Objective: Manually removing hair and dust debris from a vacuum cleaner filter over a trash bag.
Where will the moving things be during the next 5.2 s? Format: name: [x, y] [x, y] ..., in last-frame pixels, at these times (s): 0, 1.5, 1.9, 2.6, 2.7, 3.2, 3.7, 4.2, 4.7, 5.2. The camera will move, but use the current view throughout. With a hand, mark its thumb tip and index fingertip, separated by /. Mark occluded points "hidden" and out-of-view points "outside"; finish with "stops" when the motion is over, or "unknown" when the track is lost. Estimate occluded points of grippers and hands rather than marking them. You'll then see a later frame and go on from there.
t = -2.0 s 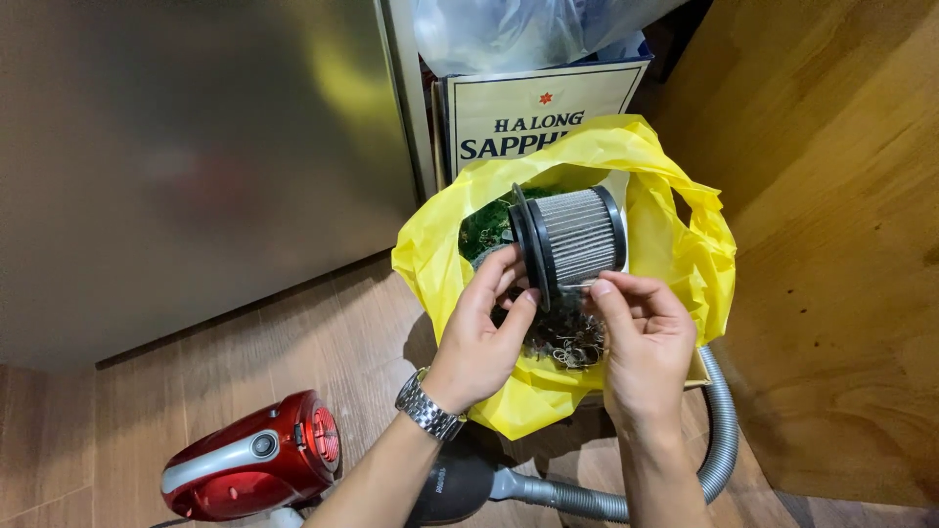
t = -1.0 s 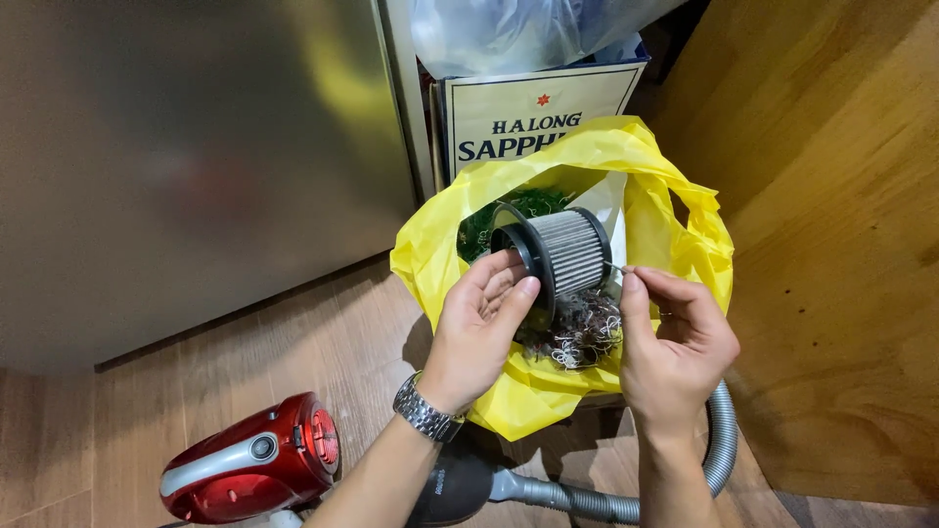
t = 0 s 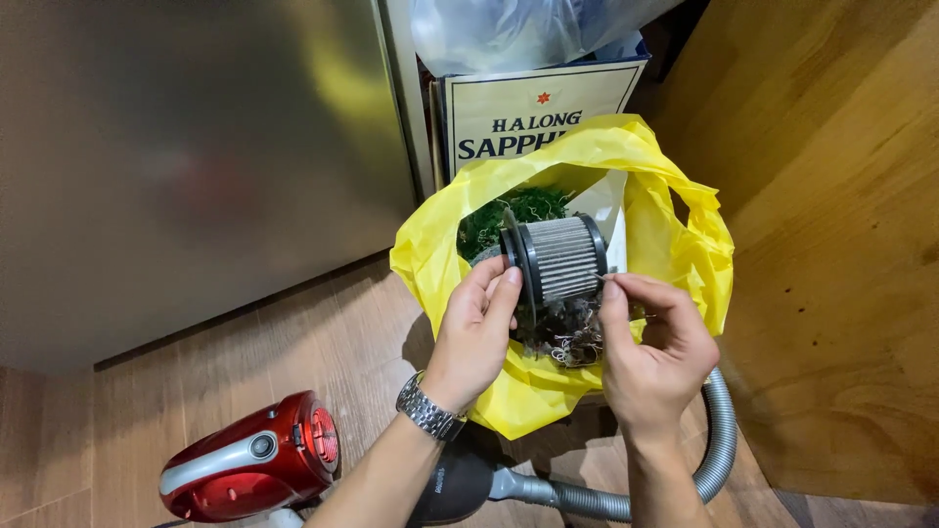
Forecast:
cylindrical pleated vacuum filter: [556, 261] [565, 247] [562, 245] [567, 246] [565, 244] [568, 243] [568, 243] [567, 245] [562, 250] [561, 255]
thin toothpick: [602, 276] [563, 287] [564, 287] [564, 284] [577, 282] [570, 284] [576, 285] [575, 285] [589, 286] [587, 284]
left hand: [513, 282]/[528, 262] [523, 286]/[534, 249] [525, 287]/[535, 249] [525, 288]/[536, 253] [526, 288]/[535, 251] [529, 291]/[539, 252] [529, 289]/[539, 251] [529, 290]/[539, 254] [526, 283]/[534, 252] [541, 312]/[536, 263]
right hand: [608, 294]/[618, 283] [579, 291]/[588, 276] [583, 290]/[591, 275] [579, 289]/[589, 277] [590, 288]/[600, 274] [584, 287]/[594, 273] [587, 291]/[598, 278] [586, 290]/[595, 277] [598, 292]/[605, 279] [575, 307]/[584, 266]

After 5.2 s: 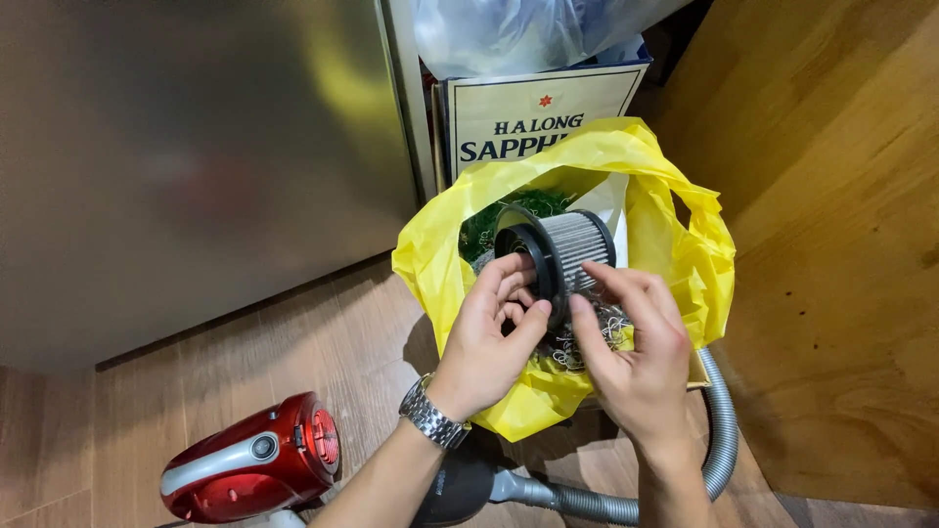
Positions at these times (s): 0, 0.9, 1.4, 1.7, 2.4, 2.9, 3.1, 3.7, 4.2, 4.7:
cylindrical pleated vacuum filter: [562, 257] [557, 260] [542, 252] [556, 261] [560, 263] [564, 262] [564, 261] [562, 268] [564, 268] [554, 260]
thin toothpick: [589, 286] [586, 284] [613, 276] [620, 272] [598, 275] [571, 285] [580, 280] [612, 271] [576, 286] [568, 290]
left hand: [542, 314]/[537, 264] [523, 295]/[529, 260] [505, 277]/[514, 253] [528, 288]/[527, 262] [552, 296]/[536, 264] [529, 297]/[534, 263] [528, 296]/[534, 261] [530, 283]/[527, 266] [524, 283]/[535, 270] [500, 270]/[526, 270]
right hand: [576, 309]/[586, 268] [591, 299]/[593, 286] [629, 287]/[621, 274] [638, 285]/[659, 251] [599, 285]/[607, 279] [572, 310]/[586, 288] [589, 297]/[601, 284] [615, 280]/[628, 274] [577, 307]/[589, 288] [578, 310]/[590, 292]

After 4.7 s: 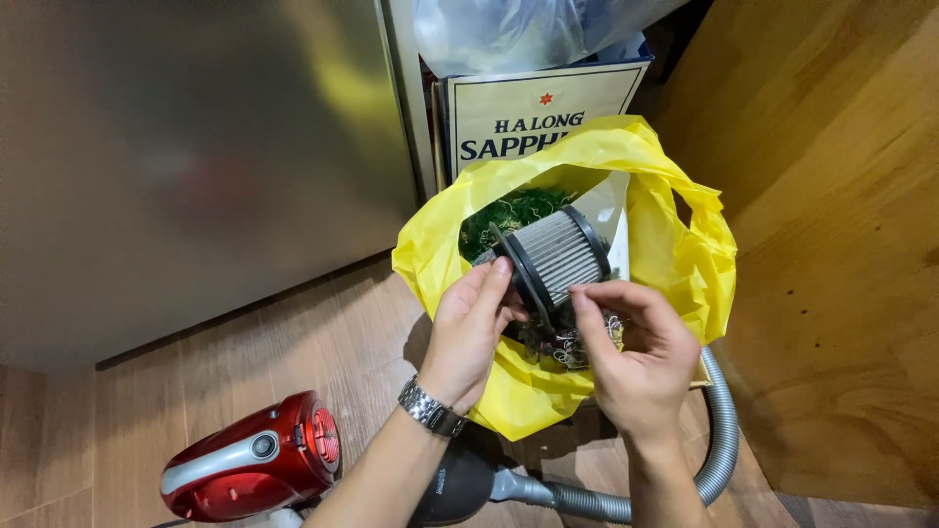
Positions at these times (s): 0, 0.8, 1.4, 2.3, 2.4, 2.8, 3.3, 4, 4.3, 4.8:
cylindrical pleated vacuum filter: [553, 260] [557, 227] [573, 224] [556, 257] [564, 260] [563, 267] [571, 262] [564, 258] [569, 276] [577, 294]
yellow plastic trash bag: [565, 282] [565, 282] [565, 282] [565, 282] [565, 282] [565, 282] [683, 361] [627, 349] [610, 339] [627, 385]
thin toothpick: [568, 289] [639, 343] [581, 401] hidden hidden hidden hidden hidden hidden hidden
small black cleaning brush: hidden hidden hidden [685, 456] [706, 435] [903, 283] outside [604, 380] [497, 434] [529, 418]
left hand: [500, 269]/[526, 270] [527, 260]/[541, 243] [527, 272]/[539, 242] [530, 267]/[541, 272] [547, 265]/[551, 277] [514, 255]/[524, 273] [540, 278]/[543, 266] [540, 281]/[528, 257] [558, 304]/[529, 266] [559, 323]/[545, 281]
right hand: [577, 309]/[589, 291] [658, 348]/[680, 311] [589, 407]/[588, 398] [686, 452]/[689, 434] [756, 422]/[752, 409] [852, 272]/[872, 265] [907, 202]/[903, 218] [516, 491]/[526, 451] [498, 453]/[515, 435] [529, 435]/[533, 419]

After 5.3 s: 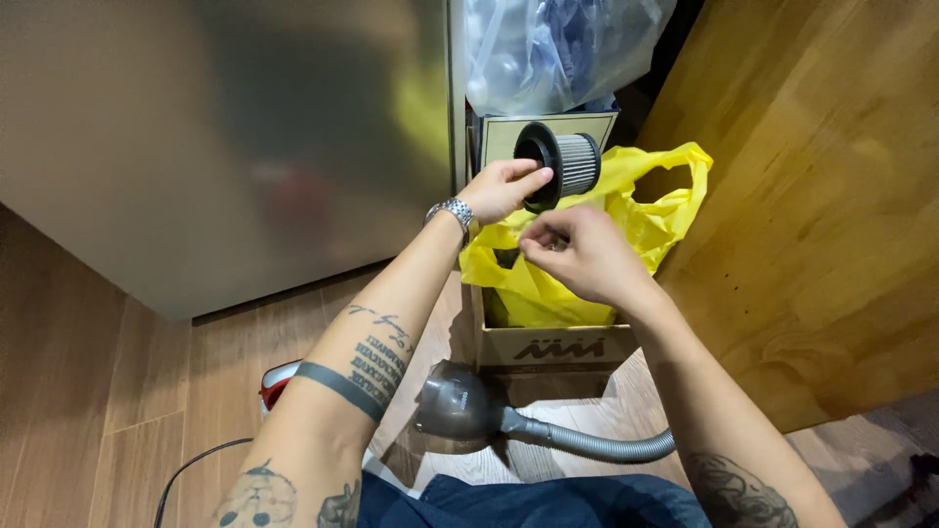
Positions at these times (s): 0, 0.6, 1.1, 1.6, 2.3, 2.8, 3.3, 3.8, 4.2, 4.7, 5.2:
cylindrical pleated vacuum filter: [560, 164] [553, 149] [558, 120] [527, 140] [560, 175] [544, 176] [551, 176] [547, 182] [539, 180] stops
yellow plastic trash bag: [575, 264] [565, 255] [494, 215] [526, 142] [550, 215] [575, 197] [569, 188] stops
small black cleaning brush: [514, 254] hidden hidden hidden [535, 125] [573, 85] [609, 65] [576, 178] [593, 172] [581, 178] [582, 180]
left hand: [553, 174]/[545, 167] [546, 152]/[538, 149] [574, 132]/[563, 141] [533, 141]/[520, 151] [549, 170]/[547, 188] [529, 164]/[529, 178] [535, 162]/[531, 178] [544, 168]/[539, 188] [540, 171]/[536, 192] [539, 176]/[534, 196] [529, 161]/[525, 187]
right hand: [531, 253]/[529, 248] [576, 192]/[563, 178] [532, 267]/[542, 266] [578, 156]/[578, 162] [535, 129]/[542, 130] [582, 89]/[582, 92] [602, 74]/[588, 94] [583, 182]/[576, 177] [598, 177]/[593, 168] [586, 185]/[580, 176] [585, 192]/[582, 183]

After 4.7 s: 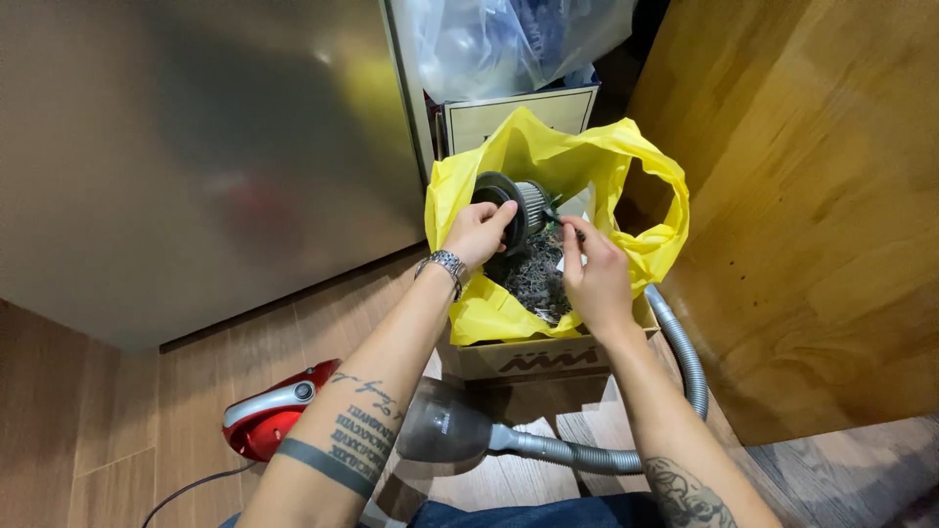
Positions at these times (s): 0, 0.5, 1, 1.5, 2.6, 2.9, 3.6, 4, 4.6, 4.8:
small black cleaning brush: [563, 223] [565, 221] [563, 224] [555, 242] [563, 225] [558, 245] [560, 224] [553, 226] [549, 232] [529, 236]
left hand: [515, 206]/[512, 227] [502, 191]/[501, 214] [507, 205]/[505, 231] [510, 196]/[504, 230] [518, 203]/[506, 234] [516, 203]/[506, 234] [522, 205]/[508, 239] [513, 204]/[502, 238] [504, 211]/[492, 236] [510, 215]/[495, 238]
right hand: [570, 232]/[562, 219] [570, 237]/[566, 224] [570, 239]/[563, 224] [547, 246]/[548, 233] [567, 234]/[563, 225] [551, 242]/[542, 233] [564, 237]/[560, 228] [562, 237]/[557, 228] [553, 241]/[547, 231] [534, 245]/[526, 234]

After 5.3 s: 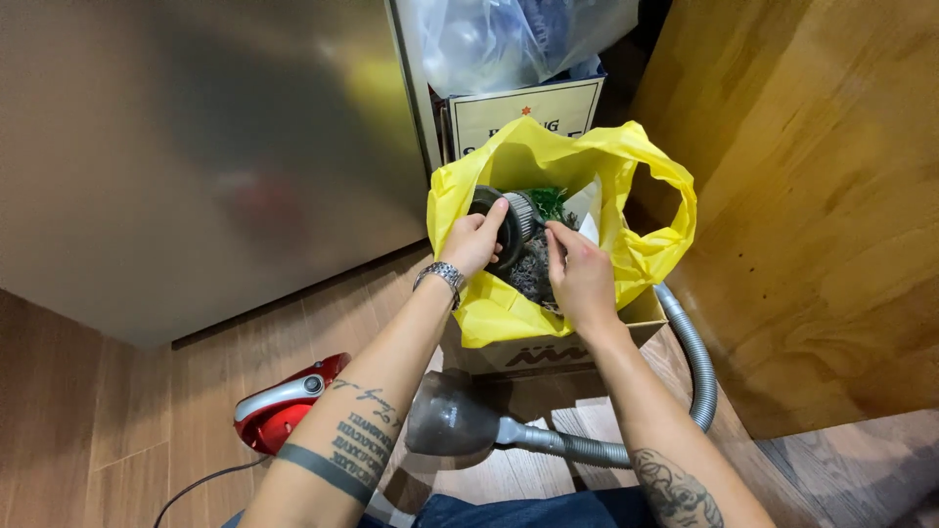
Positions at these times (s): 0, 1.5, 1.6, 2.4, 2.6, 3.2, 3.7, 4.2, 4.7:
small black cleaning brush: [544, 226] [548, 241] [535, 248] [569, 225] [565, 245] [552, 227] [564, 224] [565, 222] [572, 225]
left hand: [506, 205]/[500, 238] [514, 210]/[499, 239] [518, 209]/[501, 237] [519, 212]/[502, 239] [523, 215]/[507, 241] [522, 215]/[508, 238] [526, 221]/[514, 240] [531, 226]/[516, 239] [526, 220]/[513, 233]
right hand: [550, 238]/[547, 225] [548, 247]/[547, 237] [535, 251]/[532, 241] [568, 239]/[564, 228] [553, 241]/[546, 234] [557, 235]/[552, 222] [570, 231]/[566, 221] [570, 233]/[568, 220] [572, 236]/[574, 226]

